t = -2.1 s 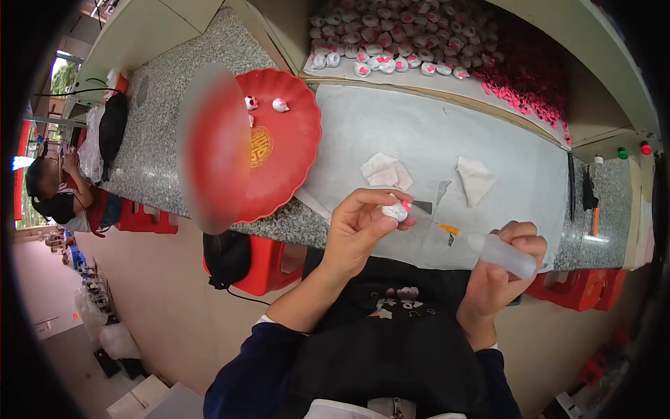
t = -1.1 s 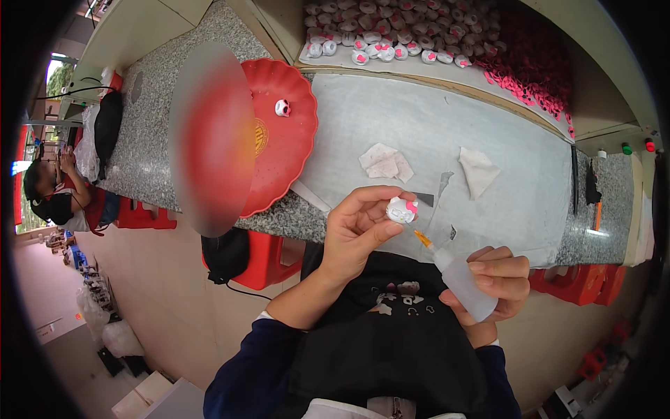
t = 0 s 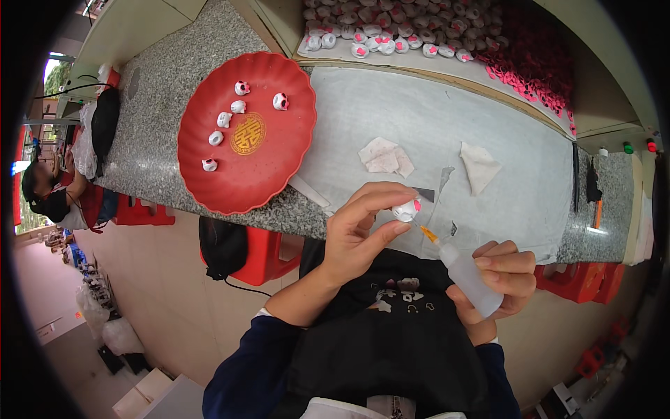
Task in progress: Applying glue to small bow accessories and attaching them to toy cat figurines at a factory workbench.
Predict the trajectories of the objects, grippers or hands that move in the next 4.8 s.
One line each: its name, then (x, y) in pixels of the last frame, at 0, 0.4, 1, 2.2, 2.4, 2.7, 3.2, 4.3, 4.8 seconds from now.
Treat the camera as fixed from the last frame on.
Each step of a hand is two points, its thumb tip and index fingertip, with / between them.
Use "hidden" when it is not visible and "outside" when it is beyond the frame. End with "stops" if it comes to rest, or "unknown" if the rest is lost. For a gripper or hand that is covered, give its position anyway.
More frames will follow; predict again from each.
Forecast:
translucent glue bottle with orange nozzle: (470, 280) (509, 143) (519, 117) (460, 221) (453, 221) (452, 224) (455, 223) stops
white cat head figurine with pink bow: (406, 208) (352, 178) (384, 176) (408, 207) (410, 213) (416, 218) (418, 216) (414, 223) (418, 228)
small pink and black accessory: hidden hidden hidden (415, 215) (416, 223) (420, 227) (420, 225) (419, 232) hidden
left hand: (406, 230)/(406, 196) (360, 199)/(347, 159) (382, 192)/(376, 155) (403, 222)/(404, 195) (403, 229)/(411, 203) (405, 233)/(414, 207) (405, 230)/(417, 202) (405, 237)/(413, 211) (410, 244)/(413, 220)
right hand: (435, 292)/(486, 279) (497, 149)/(505, 131) (504, 111)/(508, 103) (429, 222)/(442, 198) (416, 231)/(422, 199) (417, 231)/(423, 201) (419, 230)/(426, 206) (421, 236)/(425, 209) (424, 239)/(425, 217)

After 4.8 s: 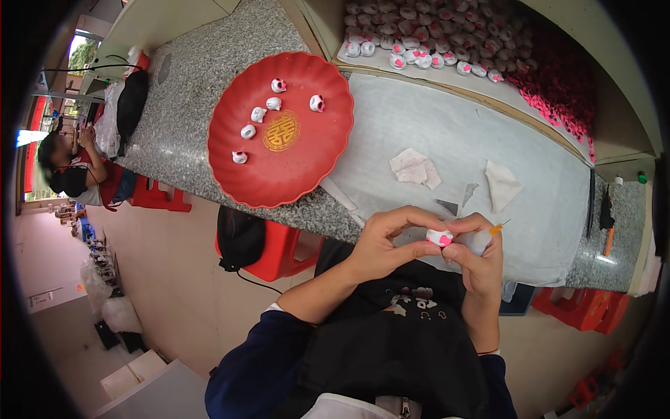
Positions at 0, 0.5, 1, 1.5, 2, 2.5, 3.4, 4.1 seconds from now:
translucent glue bottle with orange nozzle: (476, 241) (499, 222) (521, 234) (536, 239) (491, 285) (485, 287) hidden (506, 262)
white cat head figurine with pink bow: (440, 238) (301, 103) stops
white cat head figurine with pink bow: (495, 75) (495, 75) (471, 121) (428, 191) (425, 213) (429, 215) (430, 220) (418, 207)
left hand: (432, 253)/(437, 229) (420, 114)/(424, 87) (501, 87)/(508, 78) (429, 204)/(429, 181) (425, 232)/(421, 193) (426, 235)/(424, 195) (429, 239)/(428, 202) (418, 229)/(415, 193)
right hand: (446, 249)/(448, 228) (481, 234)/(497, 196) (514, 246)/(520, 223) (527, 250)/(540, 225) (459, 298)/(506, 282) (456, 302)/(500, 286) unknown

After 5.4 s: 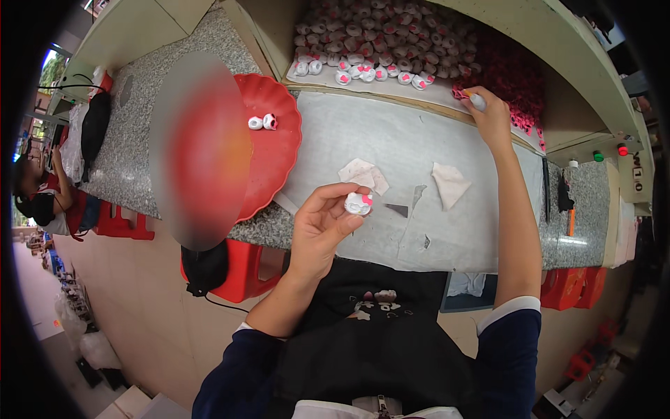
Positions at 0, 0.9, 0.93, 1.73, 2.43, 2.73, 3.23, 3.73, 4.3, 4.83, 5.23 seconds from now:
translucent glue bottle with orange nozzle: (477, 102) (432, 230) (431, 228) (429, 237) (425, 237) (431, 239) (407, 242) (449, 245) (463, 222) (456, 256) (445, 265)
white cat head figurine with pink bow: (358, 203) (387, 223) (387, 222) (392, 229) (386, 233) (392, 236) (311, 193) (211, 158) stops
white cat head figurine with pink bow: (419, 82) (419, 82) (419, 82) (419, 82) (419, 82) (419, 82) (419, 82) (406, 121) (387, 177) (375, 208) (378, 212)
small pink and black accessory: (459, 94) (388, 231) (387, 229) (393, 238) (389, 241) hidden hidden hidden hidden hidden hidden
left hand: (360, 220)/(353, 185) (386, 237)/(387, 215) (385, 237)/(386, 216) (382, 245)/(389, 220) (379, 245)/(384, 221) (383, 249)/(387, 228) (310, 201)/(303, 183) (418, 85)/(430, 77) (380, 172)/(388, 162) (378, 224)/(375, 192) (380, 229)/(376, 192)
right hand: (467, 101)/(470, 92) (398, 231)/(408, 221) (396, 232)/(407, 219) (396, 242)/(398, 220) (394, 241)/(394, 220) (398, 243)/(399, 225) (378, 247)/(378, 211) (429, 247)/(440, 208) (464, 233)/(466, 213) (440, 264)/(468, 246) (420, 279)/(457, 260)

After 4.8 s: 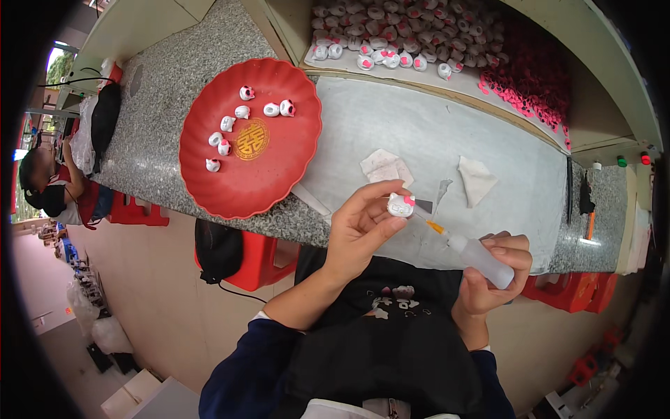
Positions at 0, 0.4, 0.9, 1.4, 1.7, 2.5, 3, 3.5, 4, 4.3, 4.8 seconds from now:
translucent glue bottle with orange nozzle: (483, 261) (471, 270) (466, 272) (469, 277) (467, 277) (507, 172) (501, 98) (465, 219) (470, 235) (464, 237) (457, 243)
white cat head figurine with pink bow: (400, 205) (403, 209) (403, 210) (407, 214) (408, 216) (360, 184) (370, 189) (407, 220) (420, 224) (420, 229) (424, 241)
small pink and black accessory: hidden hidden hidden hidden hidden hidden hidden (423, 213) (421, 235) (416, 236) (423, 250)
left hand: (402, 222)/(400, 188) (404, 227)/(402, 187) (404, 229)/(403, 191) (408, 233)/(406, 193) (410, 237)/(411, 200) (367, 203)/(356, 164) (374, 205)/(366, 168) (406, 239)/(407, 201) (413, 236)/(420, 212) (416, 245)/(422, 219) (412, 255)/(419, 231)
right hand: (466, 269)/(495, 251) (444, 284)/(483, 265) (440, 285)/(478, 266) (440, 288)/(481, 272) (440, 288)/(479, 273) (494, 175)/(503, 156) (491, 97)/(498, 97) (432, 215)/(433, 215) (437, 235)/(442, 229) (431, 236)/(441, 225) (423, 256)/(431, 228)

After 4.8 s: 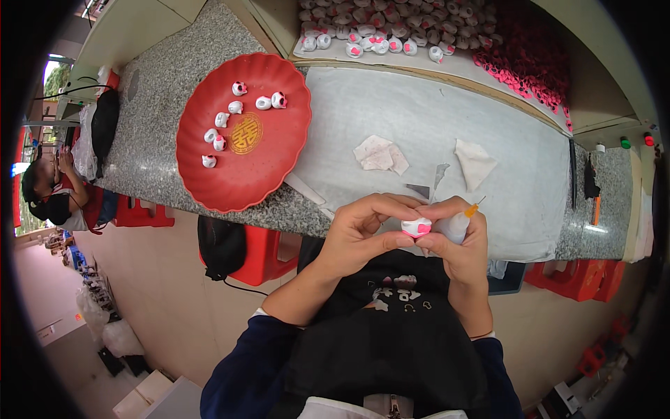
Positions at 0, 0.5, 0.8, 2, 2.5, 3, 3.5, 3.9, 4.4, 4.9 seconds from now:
translucent glue bottle with orange nozzle: (452, 227) (453, 226) (453, 228) (451, 228) (448, 234) (462, 203) (485, 212) (512, 233) (472, 273) (471, 272)
white cat head figurine with pink bow: (417, 226) (418, 224) (417, 228) (412, 226) (414, 233) (235, 119) stops
white cat head figurine with pink bow: (435, 53) (435, 53) (435, 53) (435, 53) (435, 53) (435, 53) (426, 71) (402, 186) (397, 198) (399, 201)
left hand: (406, 241)/(412, 216) (406, 236)/(416, 212) (406, 241)/(412, 220) (404, 243)/(407, 218) (405, 249)/(408, 225) (330, 104)/(319, 80) (433, 81)/(434, 66) (399, 204)/(401, 174) (398, 218)/(394, 175) unknown
right hand: (417, 242)/(425, 213) (420, 237)/(426, 211) (420, 242)/(424, 216) (421, 238)/(417, 215) (416, 245)/(417, 222) (442, 215)/(459, 169) (482, 225)/(482, 184) (503, 247)/(523, 213) (438, 288)/(487, 266) (442, 286)/(487, 269)

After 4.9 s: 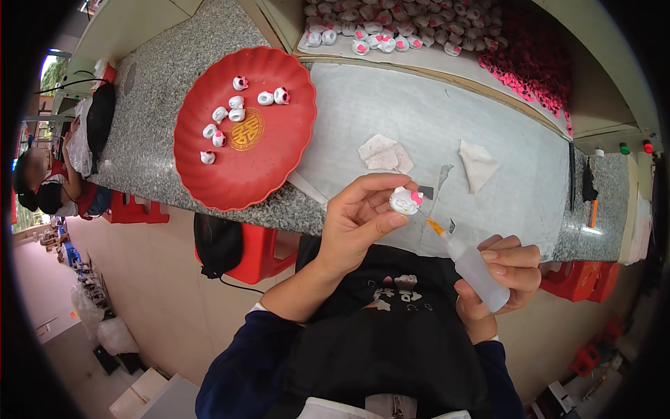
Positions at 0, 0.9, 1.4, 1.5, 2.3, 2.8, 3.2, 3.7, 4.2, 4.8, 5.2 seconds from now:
translucent glue bottle with orange nozzle: (478, 274) (470, 277) (504, 215) (507, 150) (514, 76) (520, 84) (468, 181) (476, 217) (495, 223) (481, 223) (468, 233)
white cat head figurine with pink bow: (408, 202) (412, 207) (377, 177) (366, 173) (382, 181) (393, 186) (447, 189) (441, 202) (431, 204) (440, 212) (437, 210)
small pink and black accessory: hidden hidden hidden hidden hidden (495, 82) (447, 181) (450, 203) (460, 216) (438, 221) (437, 220)
right hand: (450, 288)/(494, 271) (443, 290)/(489, 273) (485, 214)/(509, 203) (496, 152)/(505, 138) (501, 75)/(509, 69) (507, 82)/(512, 81) (447, 189)/(446, 181) (447, 211)/(450, 199) (466, 219)/(475, 213) (449, 223)/(456, 220) (435, 234)/(454, 203)

